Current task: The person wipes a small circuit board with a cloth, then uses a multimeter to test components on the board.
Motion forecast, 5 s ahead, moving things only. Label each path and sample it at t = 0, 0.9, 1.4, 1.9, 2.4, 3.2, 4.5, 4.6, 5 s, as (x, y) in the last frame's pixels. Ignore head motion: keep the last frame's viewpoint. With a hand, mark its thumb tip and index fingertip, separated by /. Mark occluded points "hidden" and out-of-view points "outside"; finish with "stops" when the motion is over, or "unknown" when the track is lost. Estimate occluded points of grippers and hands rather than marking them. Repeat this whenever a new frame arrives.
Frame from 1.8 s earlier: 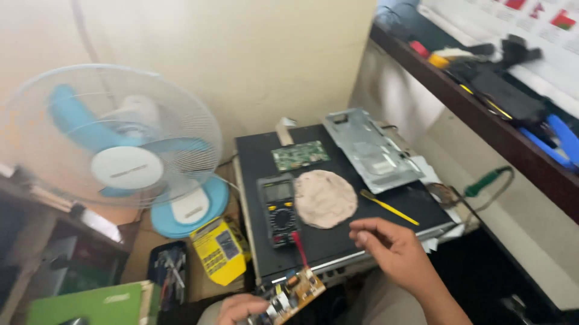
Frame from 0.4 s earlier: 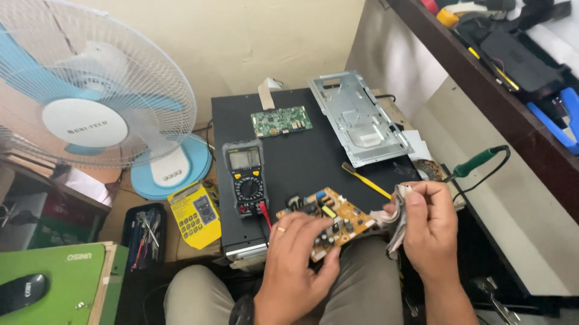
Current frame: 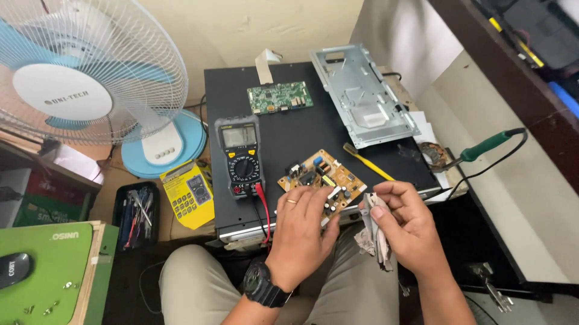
pale pink cloth: (374, 231) (343, 212) (344, 212) (344, 219) (342, 211) (343, 208) stops
left hand: (336, 215)/(332, 190) (327, 214)/(327, 195) (326, 214)/(326, 197) (326, 216)/(326, 196) (325, 215)/(325, 199) (323, 216)/(323, 198) stops
right hand: (375, 208)/(375, 193) (338, 203)/(337, 198) (341, 199)/(339, 198) (339, 207)/(339, 198) (339, 202)/(337, 200) stops

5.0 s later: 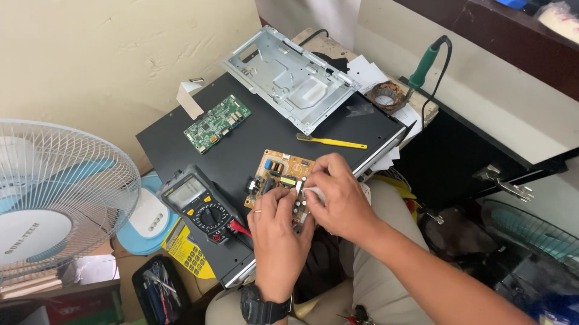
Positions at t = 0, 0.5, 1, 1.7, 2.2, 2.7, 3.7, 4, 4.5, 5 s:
pale pink cloth: (316, 196) (314, 196) (314, 197) (315, 198) (316, 196) (314, 196) (316, 196) (316, 197) (338, 200) (355, 209)
left hand: (306, 216)/(296, 195) (307, 216)/(296, 197) (307, 216)/(296, 196) (307, 215)/(296, 196) (307, 216)/(297, 197) (307, 217)/(297, 198) (306, 219)/(297, 199) (307, 219)/(298, 198) (311, 221)/(297, 195) (288, 211)/(281, 189)
right hand: (310, 191)/(309, 189) (310, 191)/(310, 191) (309, 192)/(310, 191) (310, 192)/(310, 191) (311, 191)/(310, 189) (311, 192)/(312, 191) (312, 191)/(312, 189) (311, 192)/(312, 190) (325, 180)/(323, 175) (341, 185)/(337, 183)

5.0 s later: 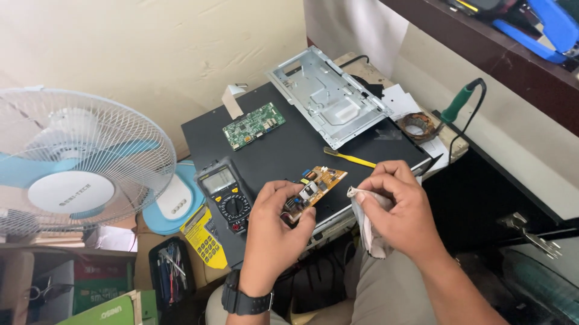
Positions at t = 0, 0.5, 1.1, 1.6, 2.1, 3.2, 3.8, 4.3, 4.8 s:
brown power supply circuit board: (311, 191) (308, 192) (304, 195) (300, 198) (293, 210) (305, 204) (310, 189) (310, 193) (310, 194)
pale pink cloth: (371, 221) (366, 230) (352, 227) (343, 240) (335, 239) (350, 240) (354, 227) (350, 220) (351, 220)
left hand: (308, 210)/(305, 189) (299, 206)/(300, 186) (293, 219)/(294, 190) (289, 236)/(285, 201) (285, 236)/(283, 206) (302, 240)/(294, 209) (316, 227)/(314, 211) (315, 228)/(316, 206) (318, 233)/(307, 212)
right hand: (361, 196)/(358, 194) (353, 206)/(351, 203) (361, 199)/(355, 194) (354, 208)/(351, 201) (346, 207)/(343, 198) (360, 210)/(355, 208) (364, 200)/(363, 199) (357, 200)/(357, 200) (362, 200)/(362, 201)

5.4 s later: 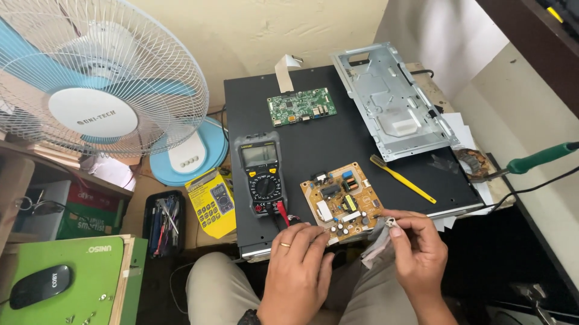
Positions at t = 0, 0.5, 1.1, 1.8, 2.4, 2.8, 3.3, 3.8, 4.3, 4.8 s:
brown power supply circuit board: (342, 203) (342, 204) (341, 203) (342, 204) (343, 205) (341, 204) (339, 206) (345, 207) (357, 204) (342, 208)
pale pink cloth: (377, 244) (371, 245) (369, 245) (476, 212) (400, 115) (412, 127) stops
left hand: (331, 252)/(329, 234) (326, 250)/(327, 238) (326, 248)/(325, 240) (325, 250)/(326, 238) (326, 249)/(328, 236) (325, 248)/(326, 234) (330, 253)/(329, 238) (318, 240)/(317, 234) (361, 245)/(360, 235) (378, 277)/(374, 244)
right hand: (394, 227)/(395, 228) (387, 230)/(389, 230) (385, 230)/(387, 230) (507, 176)/(503, 172) (411, 108)/(391, 100) (407, 186)/(400, 173) (360, 217)/(356, 202) (361, 254)/(358, 255) (380, 250)/(366, 246) (378, 242)/(376, 232)

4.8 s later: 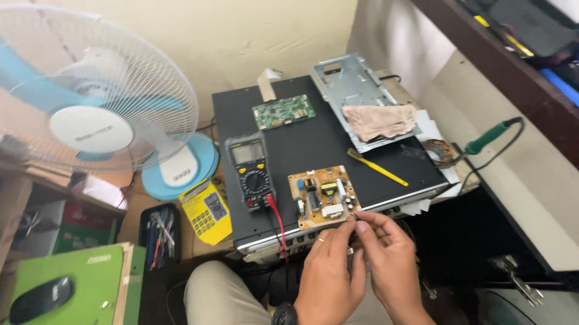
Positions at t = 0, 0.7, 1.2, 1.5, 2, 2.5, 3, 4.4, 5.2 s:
brown power supply circuit board: (324, 197) (335, 183) (337, 208) (319, 187) (313, 185) (318, 196) (313, 199) (331, 200) (331, 204)
left hand: (359, 251)/(353, 223) (319, 252)/(295, 196) (329, 246)/(315, 185) (313, 228)/(310, 177) (297, 209)/(313, 164) (313, 239)/(314, 168) (309, 242)/(306, 173) (330, 241)/(311, 184) (327, 239)/(311, 179)
right hand: (359, 225)/(357, 217) (378, 190)/(372, 187) (367, 196)/(365, 195) (365, 176)/(361, 173) (360, 167)/(357, 164) (358, 167)/(353, 165) (350, 177)/(344, 167) (360, 182)/(357, 171) (359, 184)/(358, 173)

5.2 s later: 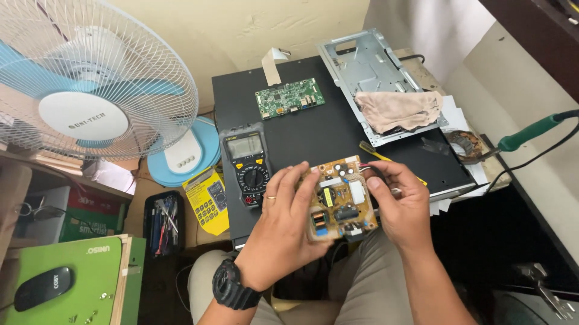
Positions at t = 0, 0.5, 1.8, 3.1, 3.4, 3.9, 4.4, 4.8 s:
brown power supply circuit board: (338, 200) (341, 211) (336, 224) (343, 219) (344, 221) (339, 215) (334, 203) (331, 201)
left hand: (333, 238)/(316, 173) (337, 251)/(319, 186) (329, 255)/(326, 214) (333, 272)/(314, 193) (338, 283)/(302, 193) (337, 276)/(298, 193) (335, 254)/(304, 194) (338, 251)/(304, 191)
right hand: (371, 178)/(370, 166) (376, 206)/(386, 172) (373, 218)/(369, 210) (377, 203)/(376, 187) (378, 201)/(375, 187) (371, 192)/(369, 182) (373, 179)/(367, 169) (367, 177)/(358, 168)

